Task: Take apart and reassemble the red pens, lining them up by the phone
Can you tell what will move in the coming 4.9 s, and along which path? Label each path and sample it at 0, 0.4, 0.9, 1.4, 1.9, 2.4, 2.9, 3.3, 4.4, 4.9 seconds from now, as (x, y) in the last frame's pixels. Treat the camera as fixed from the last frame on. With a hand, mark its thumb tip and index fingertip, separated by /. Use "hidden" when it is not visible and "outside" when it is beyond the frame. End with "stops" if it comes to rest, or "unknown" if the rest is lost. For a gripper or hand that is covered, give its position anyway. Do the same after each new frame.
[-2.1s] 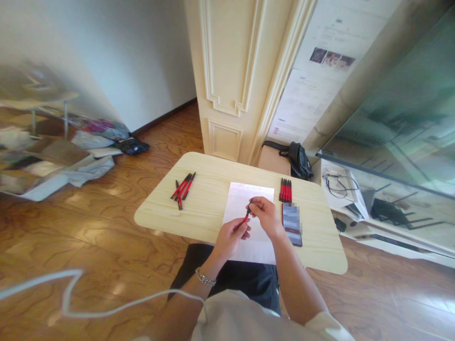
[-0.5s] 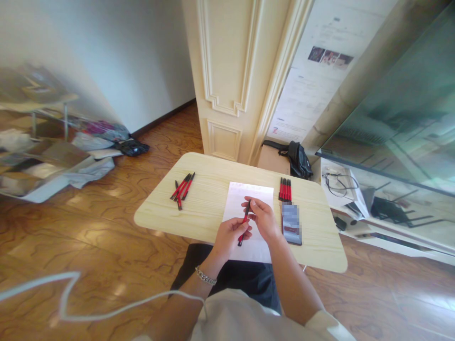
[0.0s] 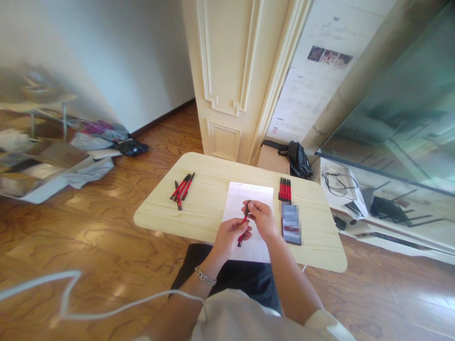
red pen with black grip: (244, 224) (244, 224) (244, 226) (244, 226) (244, 225) (230, 209) (272, 213) (272, 215) (278, 198) (277, 200)
left hand: (249, 223)/(250, 224) (249, 224)/(251, 225) (249, 224)/(249, 225) (249, 224)/(248, 226) (249, 225)/(250, 225) (236, 211)/(235, 210) (248, 229)/(245, 216) (247, 227)/(244, 219) (253, 208)/(257, 203) (253, 212)/(254, 202)
right hand: (251, 204)/(245, 204) (251, 204)/(245, 204) (249, 205)/(245, 207) (248, 206)/(248, 209) (248, 206)/(244, 207) (242, 220)/(244, 217) (288, 196)/(281, 198) (287, 197)/(279, 204) (287, 196)/(284, 200) (273, 192)/(273, 198)

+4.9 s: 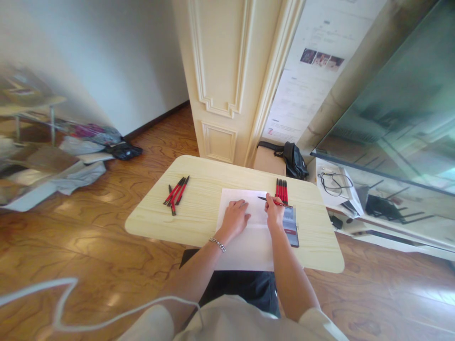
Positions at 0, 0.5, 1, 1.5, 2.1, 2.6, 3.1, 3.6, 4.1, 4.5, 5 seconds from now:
red pen with black grip: (273, 202) (271, 201) (271, 201) (271, 209) (269, 213) (258, 211) (246, 216) (290, 192) (292, 192) (288, 191) (288, 192)
left hand: (249, 214)/(250, 204) (249, 215)/(249, 204) (249, 215)/(249, 203) (249, 214)/(249, 203) (245, 221)/(245, 214) (253, 223)/(257, 221) (245, 214)/(248, 214) (258, 218)/(259, 213) (252, 221)/(251, 215) (252, 222)/(252, 216) (246, 221)/(246, 216)
right hand: (269, 194)/(269, 200) (261, 197)/(260, 199) (262, 197)/(262, 199) (272, 197)/(267, 199) (280, 198)/(269, 209) (276, 204)/(272, 203) (259, 225)/(254, 222) (291, 199)/(290, 197) (291, 194)/(291, 194) stops

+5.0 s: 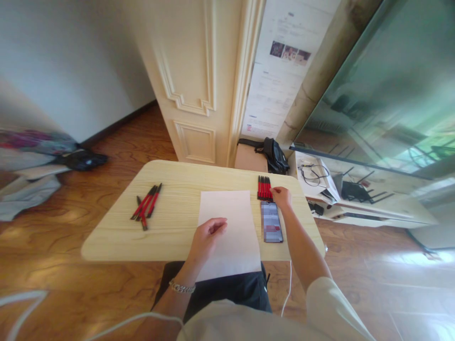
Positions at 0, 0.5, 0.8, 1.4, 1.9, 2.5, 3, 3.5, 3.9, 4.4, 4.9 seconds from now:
red pen with black clicker: (154, 201) (154, 201) (153, 202) (162, 199) (219, 226) (221, 228) (220, 229) (223, 230) (216, 240) stops
left hand: (226, 227)/(227, 221) (156, 217)/(157, 217) (153, 210)/(152, 213) (160, 207)/(156, 211) (219, 234)/(215, 237) (224, 236)/(216, 244) (214, 239)/(208, 246) (211, 240)/(207, 246) (215, 228)/(223, 231) (223, 232)/(220, 238) (223, 233)/(223, 237)
right hand: (271, 189)/(273, 190) (222, 231)/(221, 220) (221, 227)/(220, 218) (226, 231)/(226, 222) (227, 229)/(228, 220) (232, 224)/(229, 217) (220, 215)/(224, 214) (216, 213)/(225, 214) (220, 214)/(215, 219) (222, 213)/(217, 220) (224, 217)/(221, 220)

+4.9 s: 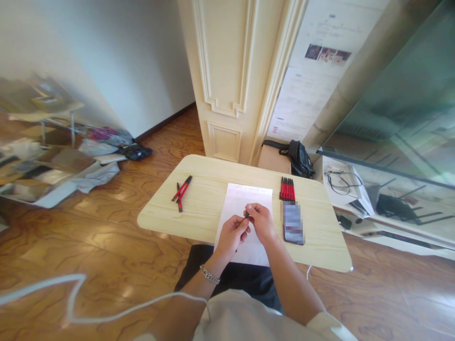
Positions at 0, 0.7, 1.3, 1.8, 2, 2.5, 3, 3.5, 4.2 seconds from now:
red pen with black clicker: (242, 229) (242, 229) (242, 229) (242, 229) (242, 229) (240, 235) (231, 238) (226, 241) (232, 239)
black pen grip tip: hidden hidden hidden hidden hidden (250, 209) (248, 197) (236, 203) (235, 205)
left hand: (248, 221)/(247, 225) (248, 222)/(246, 225) (249, 222)/(246, 225) (249, 222)/(246, 226) (249, 222)/(245, 226) (249, 223)/(248, 219) (239, 227)/(241, 227) (233, 224)/(235, 224) (241, 227)/(242, 227)
right hand: (250, 206)/(247, 210) (248, 208)/(247, 208) (249, 208)/(245, 207) (248, 209)/(247, 208) (249, 208)/(244, 209) (251, 206)/(248, 203) (246, 194)/(247, 194) (234, 202)/(237, 205) (245, 200)/(245, 208)

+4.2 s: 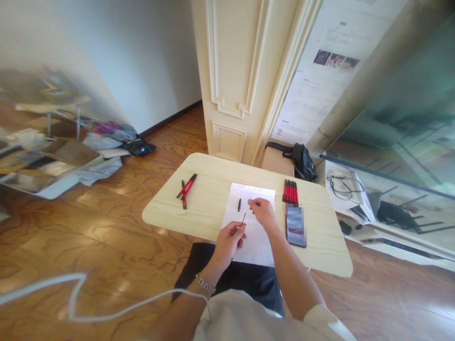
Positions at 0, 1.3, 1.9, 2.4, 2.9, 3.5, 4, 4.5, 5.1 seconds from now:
red pen with black clicker: (236, 239) (237, 242) (238, 243) (244, 238) (248, 242) (245, 237) (250, 227) (265, 211) (265, 211)
thin pen ink refill: (242, 221) (257, 203) (251, 210) (254, 206) stops
left hand: (245, 226)/(246, 227) (248, 228)/(248, 229) (245, 230)/(246, 224) (251, 222)/(246, 224) (253, 229)/(248, 229) (250, 224)/(250, 225) (253, 221)/(252, 219) (248, 227)/(248, 225) (240, 229)/(241, 225)
right hand: (250, 200)/(249, 208) (256, 200)/(255, 206) (252, 203)/(254, 208) (250, 222)/(244, 228) (258, 209)/(257, 208) (260, 204)/(259, 204) (253, 229)/(252, 229) (266, 212)/(265, 214) (269, 211)/(269, 213)

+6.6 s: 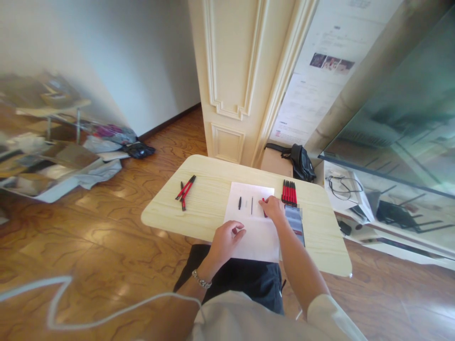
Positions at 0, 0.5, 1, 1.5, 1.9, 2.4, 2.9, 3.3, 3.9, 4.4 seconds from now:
red pen with black clicker: (264, 207) (252, 218) (241, 224) (242, 224) stops
left hand: (245, 231)/(245, 229) (249, 224)/(251, 218) (244, 223)/(247, 225) (244, 224)/(246, 225) (248, 225)/(250, 225) (247, 225)/(250, 226) (247, 226)/(250, 226) (246, 226)/(249, 221) (247, 228)/(251, 225) (248, 227)/(251, 225)
right hand: (261, 201)/(266, 204) (256, 211)/(254, 212) (259, 204)/(257, 203) (258, 205)/(256, 205) (253, 212)/(250, 210) (253, 218)/(249, 217) (250, 202)/(254, 204) (255, 199)/(255, 200) (263, 200)/(260, 200) (252, 214)/(249, 215)

